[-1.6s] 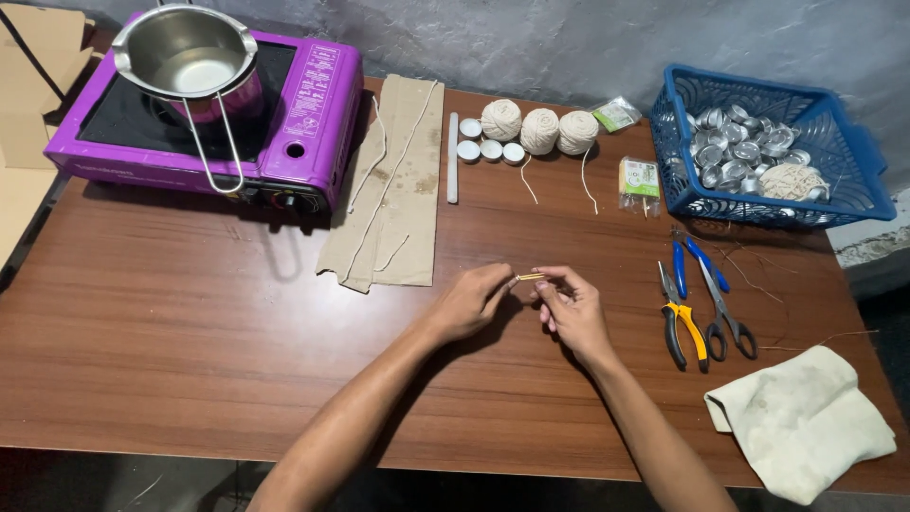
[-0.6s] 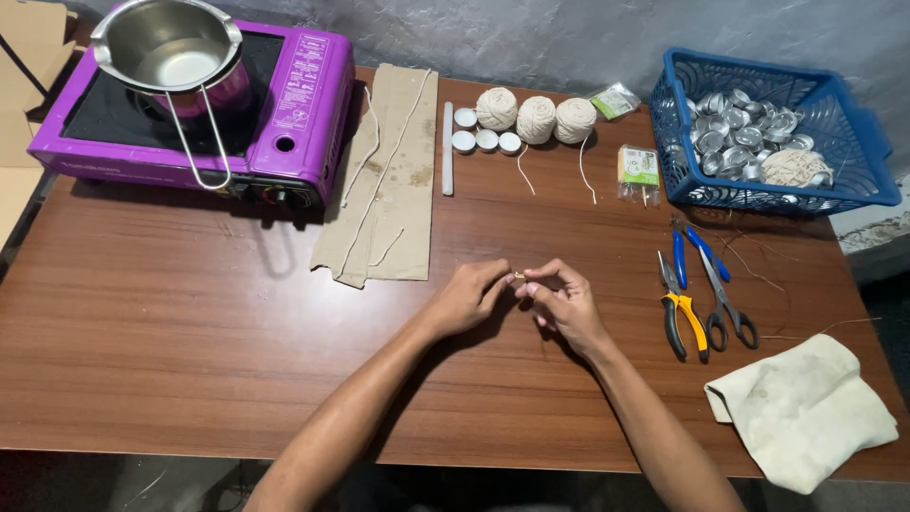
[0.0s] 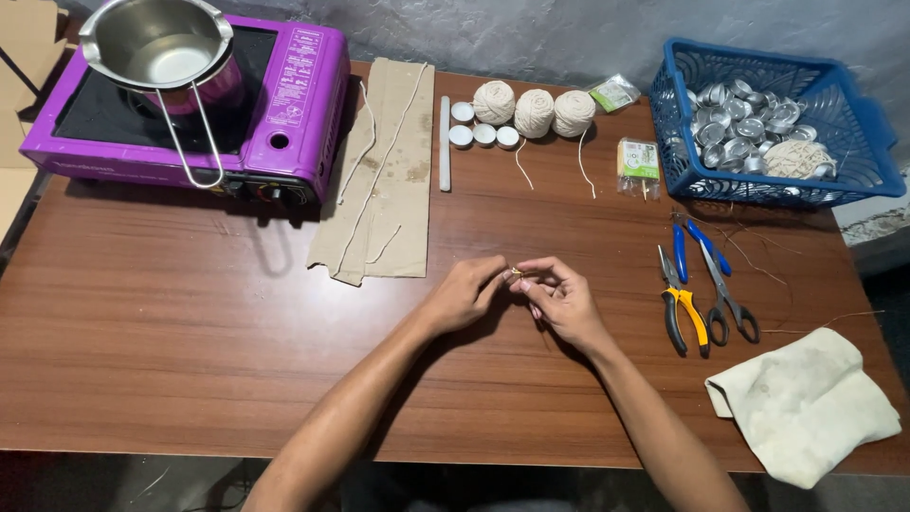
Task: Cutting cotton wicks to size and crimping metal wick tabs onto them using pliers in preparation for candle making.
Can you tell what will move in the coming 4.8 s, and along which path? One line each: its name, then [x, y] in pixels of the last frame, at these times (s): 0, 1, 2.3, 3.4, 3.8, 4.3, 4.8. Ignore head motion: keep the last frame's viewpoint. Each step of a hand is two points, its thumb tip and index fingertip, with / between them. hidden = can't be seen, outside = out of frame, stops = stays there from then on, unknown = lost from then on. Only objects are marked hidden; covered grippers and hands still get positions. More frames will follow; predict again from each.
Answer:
right hand: [521, 284]/[519, 264] [519, 284]/[517, 283] [529, 281]/[535, 262] [533, 281]/[529, 270] stops

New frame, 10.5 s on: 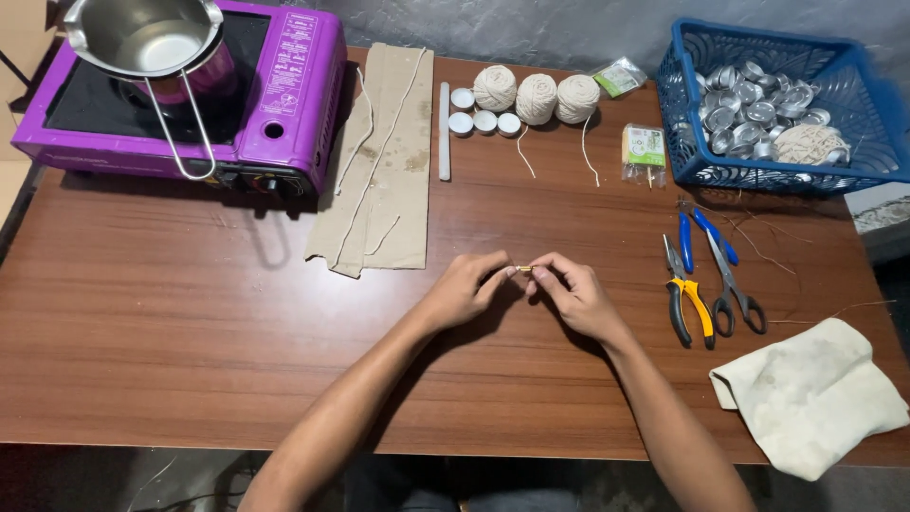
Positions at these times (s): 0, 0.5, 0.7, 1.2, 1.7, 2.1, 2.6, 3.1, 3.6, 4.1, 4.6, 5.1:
left hand: [510, 271]/[504, 283] [508, 276]/[519, 290] [505, 280]/[516, 288] [512, 279]/[513, 290] [513, 278]/[518, 288] [514, 279]/[518, 288] [515, 279]/[521, 288] [514, 279]/[518, 288] [516, 281]/[520, 290] [517, 282]/[522, 293] [513, 281]/[518, 294] [509, 282]/[515, 292]
right hand: [537, 270]/[524, 273] [533, 271]/[522, 279] [529, 274]/[520, 281] [525, 278]/[518, 281] [524, 282]/[518, 281] [524, 279]/[518, 276] [527, 281]/[524, 276] [522, 281]/[518, 273] [525, 283]/[522, 279] [526, 286]/[523, 279] [519, 283]/[518, 274] [554, 260]/[557, 247]

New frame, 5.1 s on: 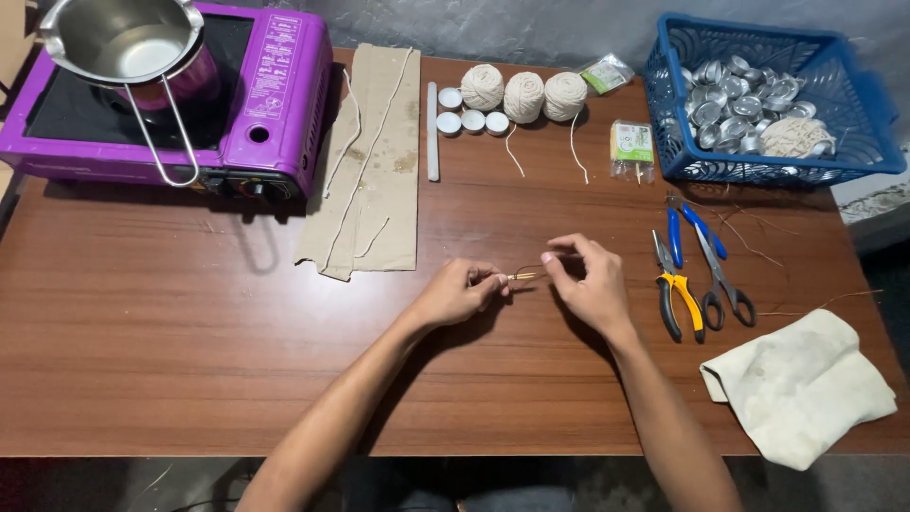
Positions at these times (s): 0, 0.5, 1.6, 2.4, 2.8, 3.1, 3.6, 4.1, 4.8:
blue-handled wire cutters: [684, 226] [684, 226] [674, 215] [621, 230] [558, 285] [552, 286] stops
right hand: [545, 259]/[548, 246] [714, 273]/[723, 273] [659, 233]/[684, 233] [637, 232]/[632, 237] [564, 289]/[586, 289] [556, 290]/[581, 288] [548, 290]/[576, 287] [544, 289]/[572, 293] [543, 288]/[569, 295]

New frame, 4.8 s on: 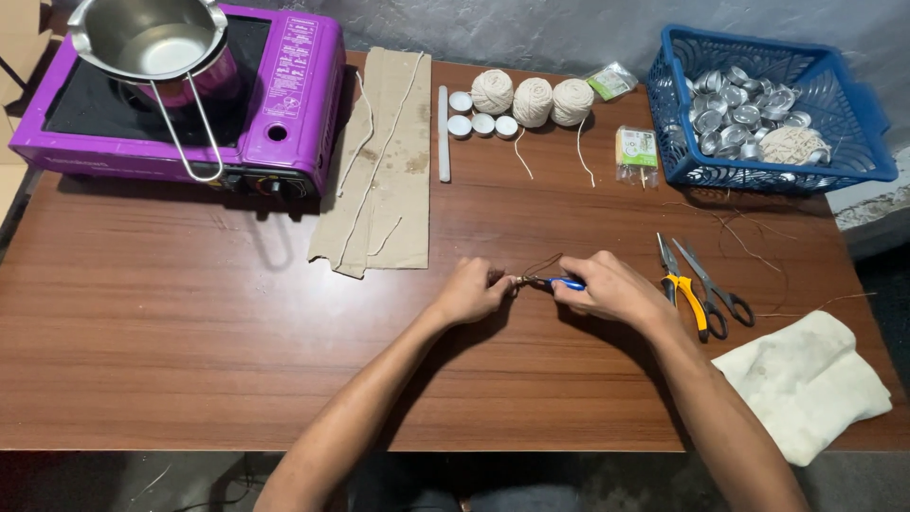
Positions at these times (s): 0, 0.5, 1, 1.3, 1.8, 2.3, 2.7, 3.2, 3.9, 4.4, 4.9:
blue-handled wire cutters: [560, 283] [561, 281] [622, 243] [619, 238] [622, 231] [632, 236] stops
right hand: [553, 288]/[578, 295] [556, 284]/[582, 289] [618, 253]/[634, 255] [612, 249]/[630, 244] [610, 240]/[626, 230] [528, 280]/[528, 273] [525, 280]/[525, 276] [524, 283]/[528, 281] [529, 283]/[529, 281] [529, 289]/[527, 274] [670, 264]/[686, 261]

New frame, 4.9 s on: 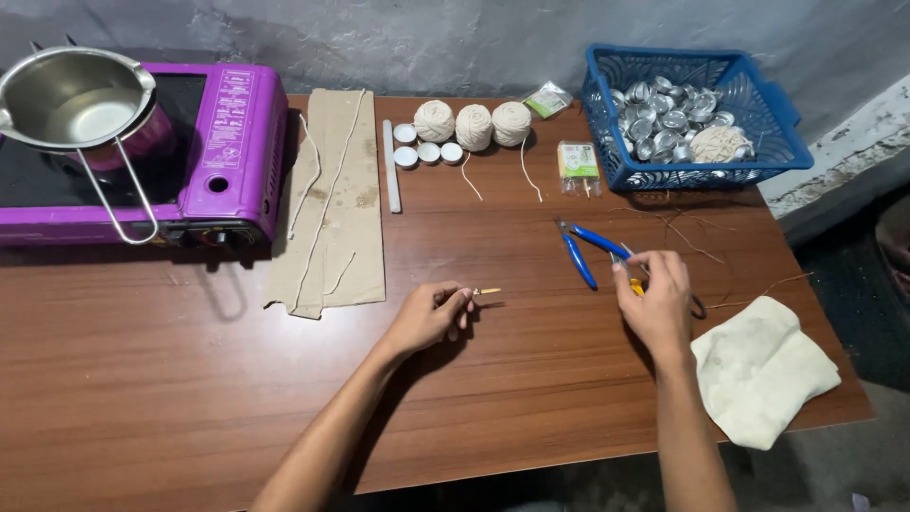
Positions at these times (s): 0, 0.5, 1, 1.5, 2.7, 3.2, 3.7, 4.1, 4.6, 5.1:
yellow and black needle-nose pliers: [634, 286] [628, 289] [661, 303] [549, 334] [500, 347] [492, 343] stops
right hand: [618, 269]/[632, 265] [626, 303]/[644, 303] [681, 305]/[683, 320] [583, 341]/[579, 369] [520, 344]/[503, 352] [514, 342]/[499, 354] [509, 339]/[501, 360] [502, 343]/[508, 351] [507, 373]/[498, 359] [502, 373]/[497, 362]

